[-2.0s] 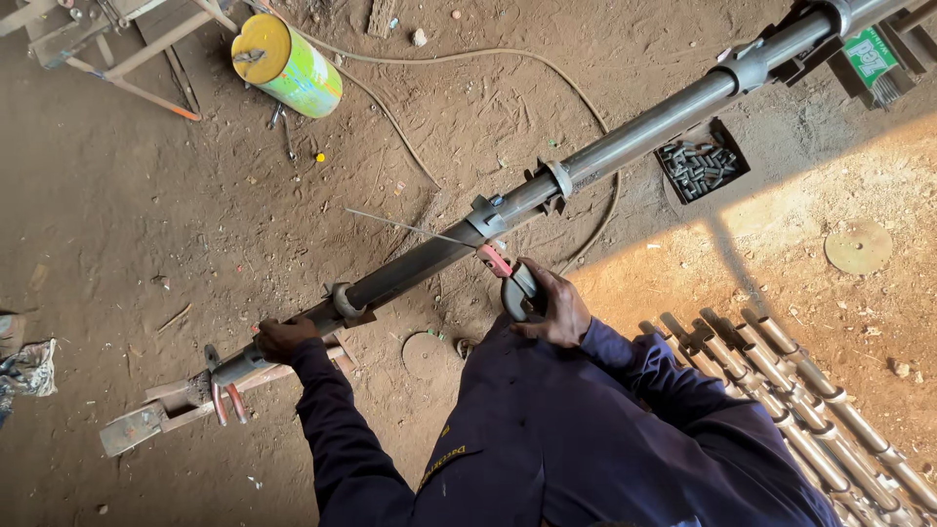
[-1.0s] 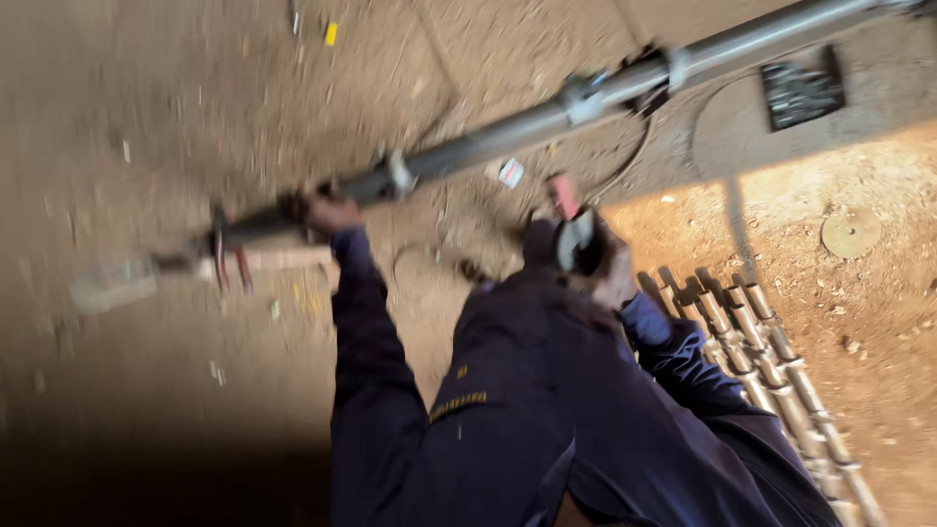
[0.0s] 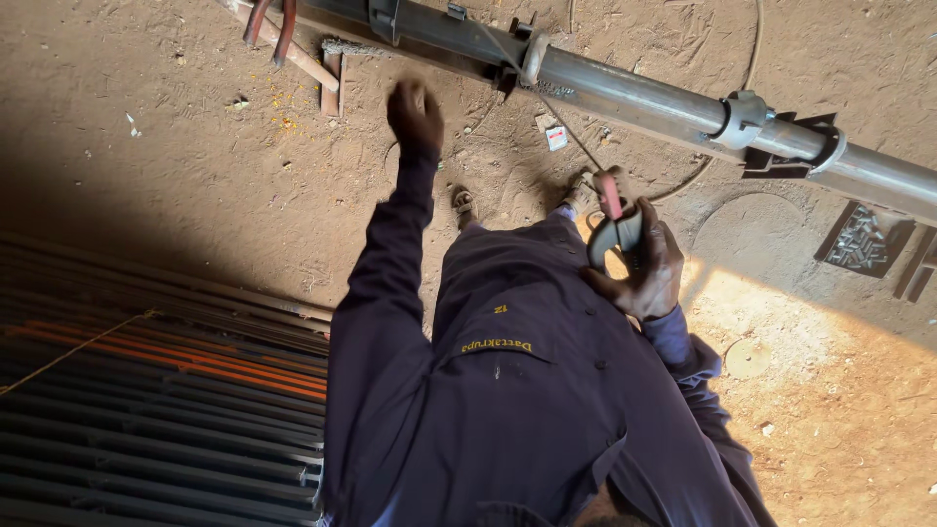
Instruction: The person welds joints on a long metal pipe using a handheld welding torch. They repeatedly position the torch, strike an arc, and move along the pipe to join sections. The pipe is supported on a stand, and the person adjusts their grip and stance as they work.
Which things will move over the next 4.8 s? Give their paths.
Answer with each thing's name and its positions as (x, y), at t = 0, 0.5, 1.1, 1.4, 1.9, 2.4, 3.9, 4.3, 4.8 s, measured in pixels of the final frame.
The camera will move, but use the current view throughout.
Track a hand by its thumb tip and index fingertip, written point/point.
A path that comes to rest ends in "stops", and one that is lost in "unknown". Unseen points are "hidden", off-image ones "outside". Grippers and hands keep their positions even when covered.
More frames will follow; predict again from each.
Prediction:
welding electrode holder with red jaw and rod: (616, 222) (594, 216) (588, 217) (578, 212) (580, 212) (575, 213) (575, 208) stops
left hand: (430, 85)/(420, 80) (445, 226)/(429, 219) (451, 220)/(426, 205) (450, 227)/(437, 219) (449, 220)/(434, 207) (440, 226)/(424, 220) stops
right hand: (585, 268)/(644, 197) (568, 261)/(620, 184) (564, 256)/(618, 184) (557, 254)/(612, 177) (560, 257)/(615, 179) (552, 256)/(607, 180) (550, 255)/(606, 179) (553, 253)/(608, 177) (547, 259)/(594, 184)

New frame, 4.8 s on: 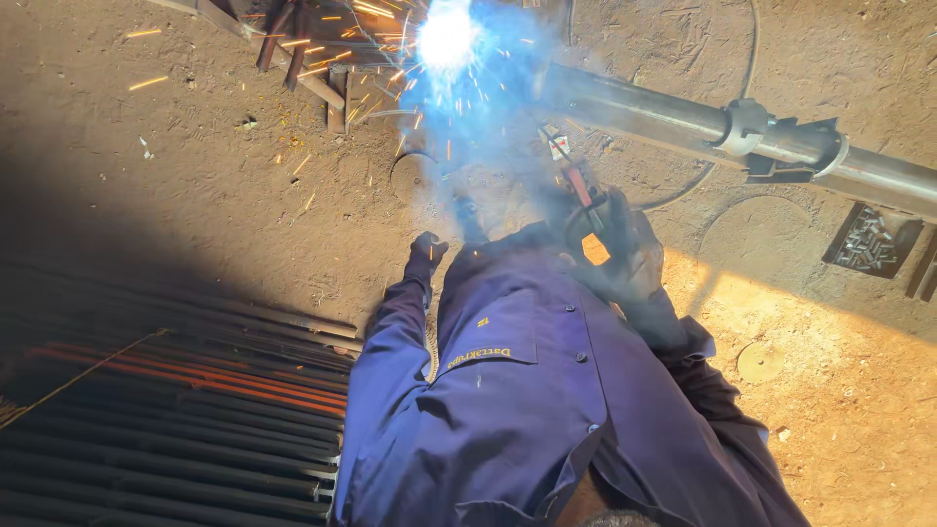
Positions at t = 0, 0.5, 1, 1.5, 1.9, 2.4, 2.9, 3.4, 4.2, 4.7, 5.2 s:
welding electrode holder with red jaw and rod: (589, 212) (588, 213) (590, 211) (590, 208) (588, 210) (576, 214) (625, 283) (551, 301) (502, 334) (554, 331) (556, 303)
long steel pipe with collars: (644, 111) (644, 111) (644, 111) (644, 111) (644, 111) (644, 111) (644, 111) (571, 86) (463, 60) (546, 83) (566, 92)
left hand: (454, 237)/(438, 230) (454, 239)/(439, 233) (455, 237)/(440, 230) (460, 234)/(444, 226) (453, 235)/(437, 228) (437, 248)/(422, 238) (419, 244)/(409, 236) (399, 89)/(394, 46) (466, 76)/(483, 4) (513, 99)/(556, 36) (494, 89)/(529, 34)
right hand: (560, 265)/(604, 192) (563, 263)/(609, 187) (562, 261)/(588, 213) (563, 255)/(611, 185) (558, 247)/(595, 192) (552, 249)/(595, 201) (576, 301)/(643, 269) (508, 290)/(577, 300) (457, 320)/(525, 333) (511, 334)/(575, 323) (518, 313)/(579, 297)

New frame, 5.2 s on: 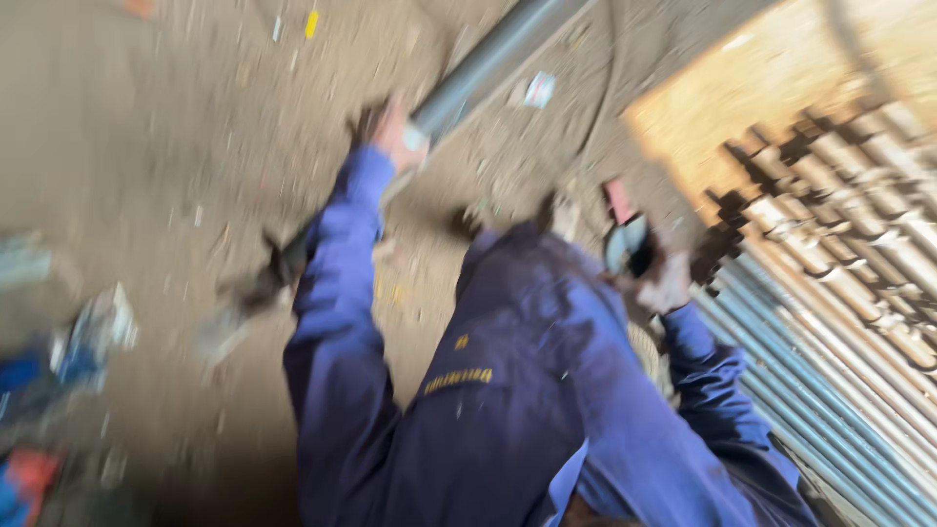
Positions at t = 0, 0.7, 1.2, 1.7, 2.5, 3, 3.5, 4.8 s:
welding electrode holder with red jaw and rod: (627, 234) (606, 249) (615, 245) (605, 240) (593, 242) (583, 233) (581, 225) (588, 242)
long steel pipe with collars: (447, 102) (444, 110) (425, 119) (421, 120) (426, 116) (474, 66) (481, 53) (432, 108)
left hand: (422, 151)/(398, 95) (436, 149)/(408, 92) (413, 155)/(395, 102) (412, 159)/(395, 115) (413, 153)/(392, 105) stops
right hand: (603, 277)/(642, 207) (581, 292)/(621, 229) (603, 299)/(625, 218) (591, 293)/(617, 212) (579, 292)/(603, 212) (575, 287)/(599, 208) (576, 279)/(592, 208) (576, 295)/(604, 214)

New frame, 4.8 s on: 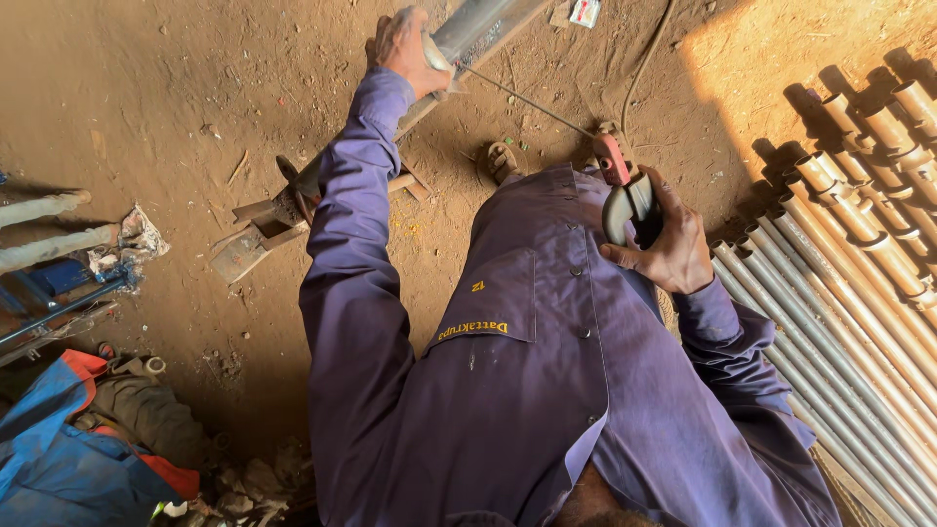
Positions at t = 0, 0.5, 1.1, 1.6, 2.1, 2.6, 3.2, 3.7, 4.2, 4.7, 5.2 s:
welding electrode holder with red jaw and rod: (625, 196) (616, 187) (617, 179) (618, 175) (696, 178) (753, 157) (728, 35) outside outside outside outside
long steel pipe with collars: (466, 29) outside outside outside outside outside outside outside outside outside outside
left hand: (443, 73)/(422, 19) (440, 83)/(425, 21) (440, 74)/(419, 19) (444, 65)/(425, 15) (446, 69)/(428, 18) (436, 68)/outside (332, 140)/(297, 123) (322, 144)/(301, 140) (305, 150)/(289, 141) (296, 162)/(275, 156) (317, 165)/(331, 204)
right hand: (604, 253)/(646, 166) (600, 244)/(641, 163) (597, 237)/(634, 154) (600, 232)/(646, 150) (661, 234)/(729, 155) (708, 224)/(766, 137) (682, 128)/(720, 15) (631, 90)/outside (637, 63)/outside outside outside

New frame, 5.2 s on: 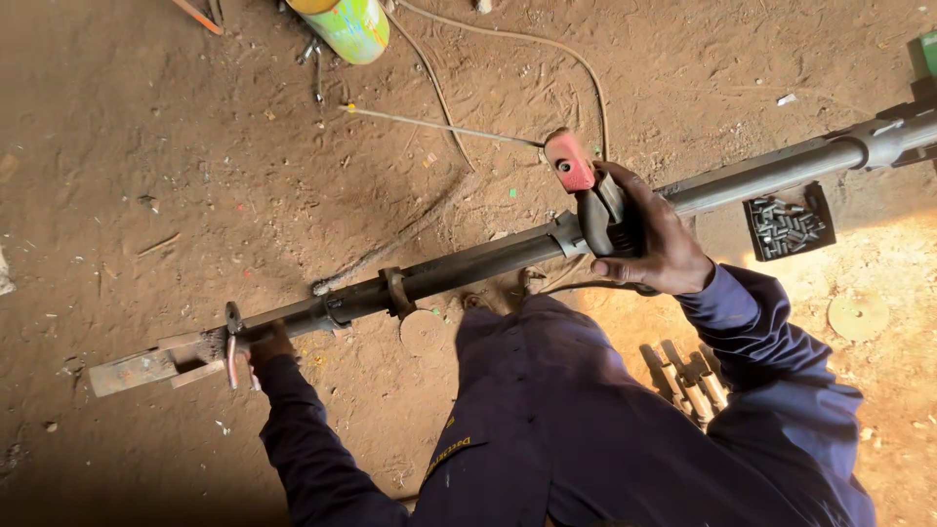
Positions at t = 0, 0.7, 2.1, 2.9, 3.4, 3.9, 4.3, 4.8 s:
welding electrode holder with red jaw and rod: (593, 198) (517, 186) (516, 170) (559, 170) (565, 179) (566, 187) (568, 188) (535, 201)
long steel pipe with collars: (549, 242) (512, 255) (565, 262) (545, 272) (531, 278) (532, 282) (536, 274) (574, 279)
left hand: (278, 317)/(274, 349) (294, 312)/(294, 337) (288, 325)/(295, 345) unknown
right hand: (591, 272)/(601, 166) (523, 265)/(532, 163) (534, 210)/(514, 162) (580, 202)/(555, 154) (594, 208)/(560, 170) (597, 215)/(563, 183) (594, 214)/(561, 182) (557, 230)/(529, 205)

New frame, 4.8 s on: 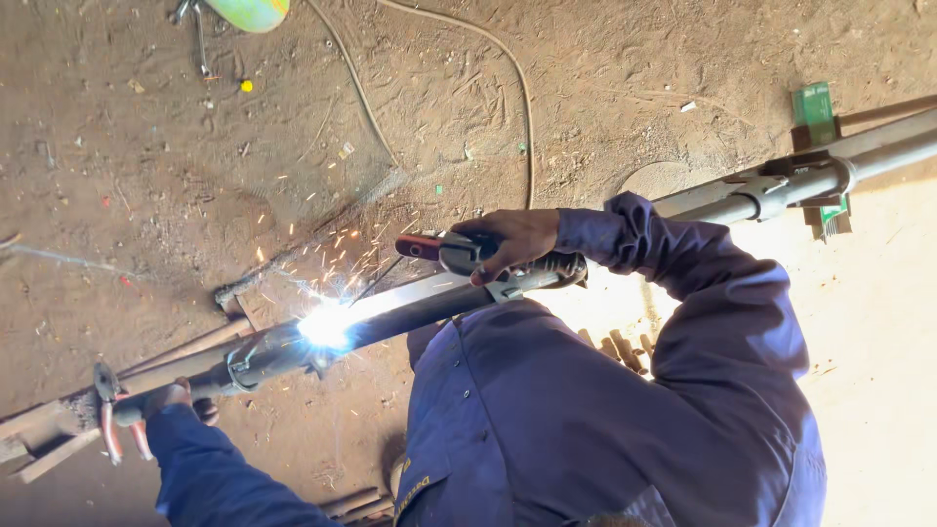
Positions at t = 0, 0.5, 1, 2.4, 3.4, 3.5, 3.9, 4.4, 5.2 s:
welding electrode holder with red jaw and rod: (457, 250) (454, 245) (455, 243) (460, 480) (445, 484) (445, 484) (446, 482) (446, 480) (476, 439)
long steel pipe with collars: (498, 290) (493, 286) (484, 283) (425, 252) (410, 259) (409, 258) (406, 259) (407, 258) (395, 252)
left hand: (183, 370)/(194, 383) (186, 365)/(203, 384) (186, 359)/(198, 376) (213, 309)/(172, 325) (211, 309)/(170, 327) (211, 309)/(171, 327) (211, 311)/(173, 330) (209, 314)/(173, 328) (220, 314)/(192, 314)
right hand: (479, 287)/(451, 249) (476, 278)/(449, 245) (478, 277)/(451, 243) (439, 524)/(478, 456) (431, 525)/(464, 460) (430, 524)/(464, 461) (430, 525)/(464, 457) (431, 525)/(464, 454) (459, 480)/(478, 438)

